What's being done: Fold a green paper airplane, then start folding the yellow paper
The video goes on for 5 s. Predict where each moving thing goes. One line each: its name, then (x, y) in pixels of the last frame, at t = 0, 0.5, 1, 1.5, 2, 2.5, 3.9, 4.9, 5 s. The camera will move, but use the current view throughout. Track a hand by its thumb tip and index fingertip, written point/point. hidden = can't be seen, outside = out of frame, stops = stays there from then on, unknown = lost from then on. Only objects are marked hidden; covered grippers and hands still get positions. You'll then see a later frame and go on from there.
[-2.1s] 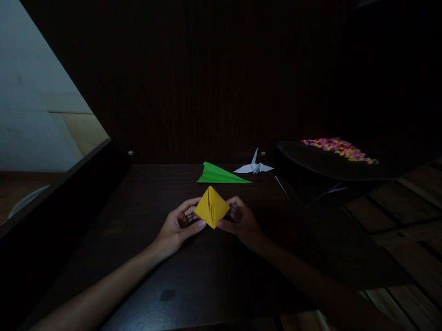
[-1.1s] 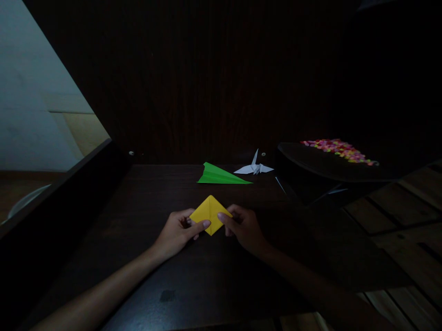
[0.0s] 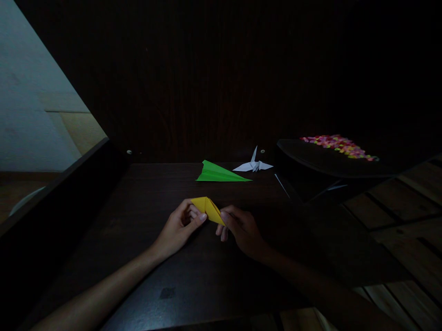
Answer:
left hand: (206, 214)/(203, 211) (205, 215)/(202, 211) (209, 220)/(209, 213) (198, 213)/(203, 209) (195, 224)/(208, 215) (192, 221)/(194, 207) (196, 228)/(204, 224) (202, 227)/(207, 219) (199, 225)/(205, 221)
right hand: (222, 213)/(219, 223) (222, 212)/(218, 213) (219, 206)/(222, 215) (220, 209)/(218, 206) (226, 211)/(222, 211) (219, 228)/(217, 212) (222, 213)/(219, 219) (214, 224)/(214, 202) (215, 225)/(210, 208)

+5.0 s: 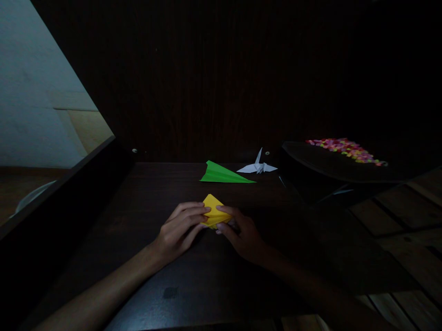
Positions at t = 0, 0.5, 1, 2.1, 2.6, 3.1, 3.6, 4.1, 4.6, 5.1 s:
folded yellow paper: (215, 211) (213, 224) (214, 219) (214, 208) (211, 208) (205, 204) (203, 207) (206, 212) (209, 216) (214, 221)
left hand: (204, 225)/(211, 222) (200, 230)/(207, 230) (204, 226)/(210, 221) (202, 222)/(210, 216) (203, 222)/(210, 205) (209, 220)/(198, 196) (204, 215)/(199, 191) (207, 225)/(207, 197) (199, 225)/(205, 195) (207, 226)/(208, 202)
right hand: (219, 226)/(215, 209) (227, 226)/(215, 227) (230, 222)/(220, 225) (227, 220)/(219, 220) (226, 227)/(213, 211) (215, 241)/(205, 214) (217, 231)/(228, 199) (215, 235)/(220, 213) (226, 214)/(226, 209) (226, 221)/(223, 205)

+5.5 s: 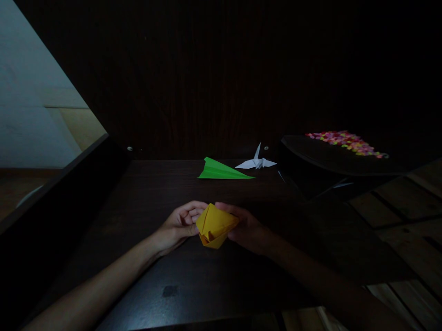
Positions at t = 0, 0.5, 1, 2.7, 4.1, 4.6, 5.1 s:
folded yellow paper: (215, 225) (216, 247) (214, 242) (211, 219) (206, 218) (203, 221) (211, 218)
left hand: (203, 232)/(209, 208) (206, 241)/(214, 220) (211, 227)/(213, 219) (204, 216)/(205, 212) (197, 203)/(211, 197) (189, 212)/(209, 194) (201, 219)/(208, 193)
right hand: (228, 239)/(217, 206) (250, 267)/(209, 212) (230, 268)/(205, 211) (232, 215)/(215, 195) (216, 231)/(213, 221) (211, 240)/(204, 228) (222, 223)/(216, 213)

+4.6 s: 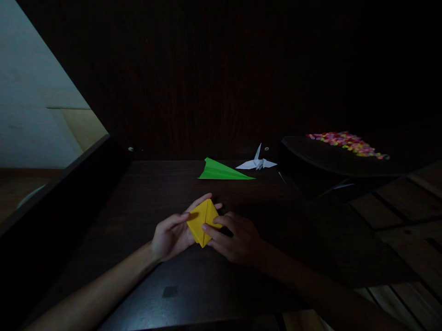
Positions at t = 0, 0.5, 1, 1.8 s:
folded yellow paper: (204, 222) (212, 219) (217, 225) (208, 213)
left hand: (190, 213)/(210, 194) (202, 219)/(208, 193) (212, 233)/(216, 201) (212, 229)/(202, 189)
right hand: (211, 241)/(205, 228) (223, 224)/(217, 214) (225, 223)/(215, 216) (220, 226)/(216, 202)

